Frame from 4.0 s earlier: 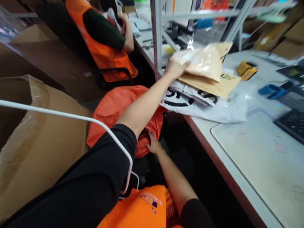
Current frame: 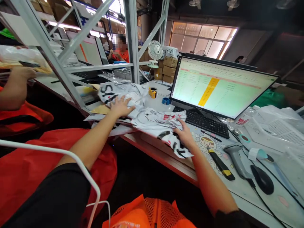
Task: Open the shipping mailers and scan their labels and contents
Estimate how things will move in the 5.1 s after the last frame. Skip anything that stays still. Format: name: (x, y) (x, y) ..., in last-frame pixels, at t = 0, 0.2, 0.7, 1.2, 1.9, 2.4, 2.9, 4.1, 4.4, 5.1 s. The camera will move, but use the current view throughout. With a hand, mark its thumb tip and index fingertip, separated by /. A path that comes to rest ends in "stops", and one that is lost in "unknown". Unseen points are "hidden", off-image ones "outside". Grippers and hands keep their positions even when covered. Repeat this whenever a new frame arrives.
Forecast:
white SF mailer with red print: (162, 129) (169, 144) (173, 146) (192, 140) (167, 157) (171, 150) stops
gray handheld barcode scanner: (239, 160) (239, 160) (239, 160) (239, 160) (239, 160) (235, 155) hidden (232, 139) (218, 137) (214, 138)
left hand: (136, 108)/(131, 99) (134, 107)/(127, 98) (151, 158)/(166, 150) (153, 115)/(154, 115) (178, 155)/(178, 141) (196, 195)/(197, 168) (195, 191)/(198, 169) (173, 169)/(185, 159) (175, 172)/(185, 159) (170, 165)/(183, 157)
right hand: (172, 130)/(174, 120) (185, 146)/(188, 134) (180, 147)/(182, 137) (204, 164)/(194, 149) (175, 161)/(177, 146) (228, 156)/(240, 156) unknown

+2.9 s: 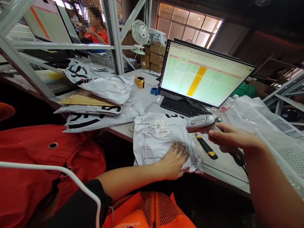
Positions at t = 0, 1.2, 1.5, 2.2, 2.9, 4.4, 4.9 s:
white SF mailer with red print: (164, 141) (164, 141) (164, 141) (164, 141) (161, 125) (162, 140) (164, 139)
gray handheld barcode scanner: hidden (216, 124) (205, 124) (201, 125) (211, 139) (219, 142) (219, 142)
left hand: (186, 172)/(188, 153) (165, 156)/(176, 145) (167, 158)/(176, 145) (162, 153)/(174, 144) (148, 116)/(148, 116) (164, 125)/(162, 125) (164, 119)/(162, 120)

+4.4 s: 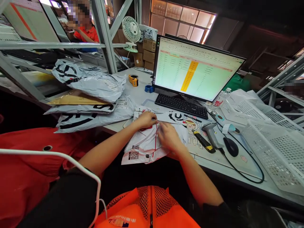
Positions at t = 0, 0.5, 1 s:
white SF mailer with red print: (154, 136) (157, 133) (159, 131)
left hand: (158, 122)/(156, 121) (157, 116)/(156, 117) (154, 111)/(154, 112)
right hand: (161, 131)/(160, 124) (156, 128)/(159, 120) (154, 128)/(155, 126)

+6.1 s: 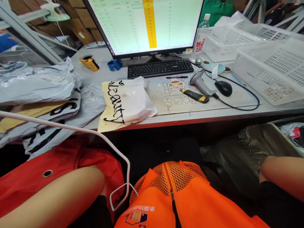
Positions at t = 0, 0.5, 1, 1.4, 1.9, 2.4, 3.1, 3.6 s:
white and yellow Sbeauty pouch: (127, 103) (127, 103) (127, 103) (128, 115) (134, 109) (145, 91) (141, 110) (143, 109)

